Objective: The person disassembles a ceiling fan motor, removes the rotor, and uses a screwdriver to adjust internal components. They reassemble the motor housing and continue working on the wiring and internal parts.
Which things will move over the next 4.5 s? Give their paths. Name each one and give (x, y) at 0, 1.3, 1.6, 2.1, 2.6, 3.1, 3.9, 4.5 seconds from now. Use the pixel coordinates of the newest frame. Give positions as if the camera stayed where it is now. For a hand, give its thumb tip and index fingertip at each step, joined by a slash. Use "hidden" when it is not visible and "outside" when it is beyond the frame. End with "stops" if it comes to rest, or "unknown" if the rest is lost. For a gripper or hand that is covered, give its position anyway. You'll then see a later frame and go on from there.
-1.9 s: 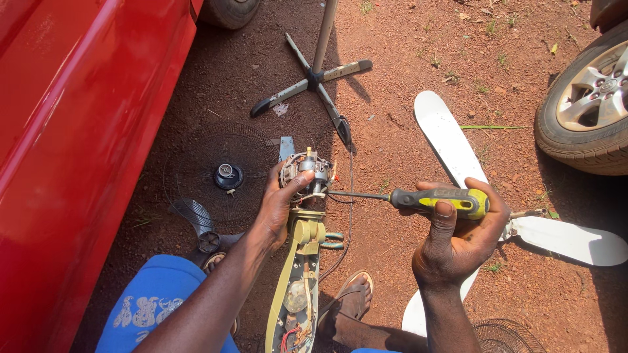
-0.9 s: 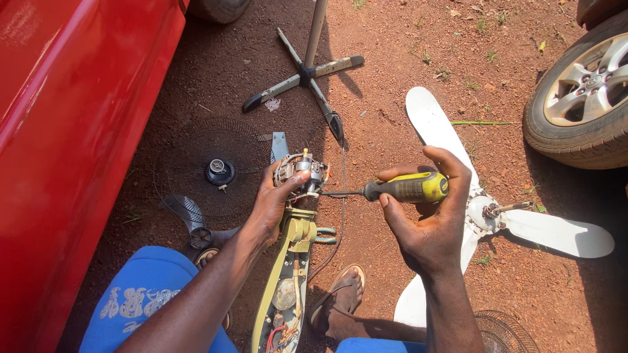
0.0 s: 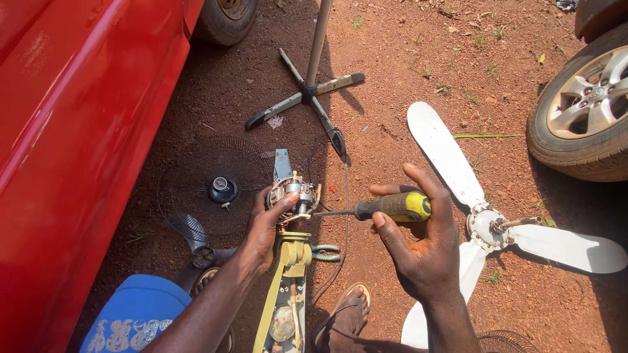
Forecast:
yellow and black screwdriver: (381, 208) (374, 220) (359, 202) (361, 204) (346, 207) (359, 210) (360, 207) (356, 201)
left hand: (296, 198)/(278, 187) (279, 196)/(280, 188) (274, 195)/(273, 190) (281, 196)/(279, 193) stops
right hand: (377, 213)/(406, 170) (358, 207)/(407, 179) (352, 210)/(382, 161) (351, 196)/(378, 167) (334, 215)/(361, 174) (363, 189)/(383, 169) (355, 199)/(383, 169) (367, 210)/(389, 163)

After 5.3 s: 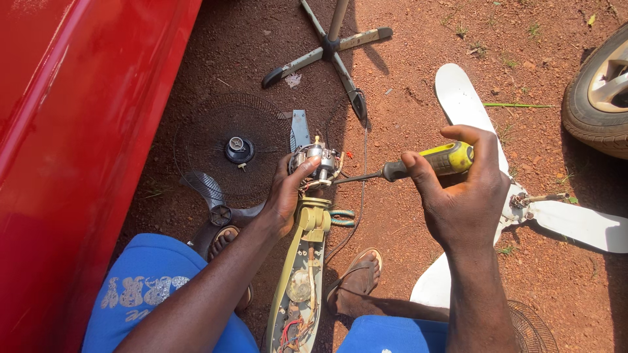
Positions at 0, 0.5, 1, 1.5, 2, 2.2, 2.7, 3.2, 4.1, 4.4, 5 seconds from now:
right hand: (410, 153)/(449, 132) (407, 164)/(437, 147) (407, 162)/(437, 139) (392, 165)/(429, 141) (396, 168)/(432, 129) (398, 170)/(429, 124) (403, 160)/(444, 108) (394, 172)/(451, 107) (409, 172)/(435, 123) (411, 162)/(437, 124) (406, 162)/(437, 134)

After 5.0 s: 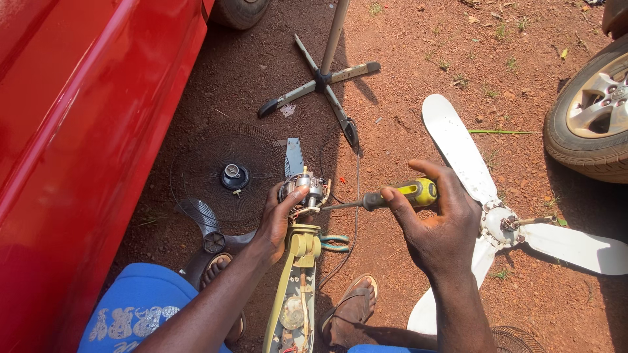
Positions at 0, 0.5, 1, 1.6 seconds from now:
right hand: (387, 190)/(414, 164) (389, 195)/(421, 152) (385, 200)/(409, 165) (386, 205)/(403, 159)

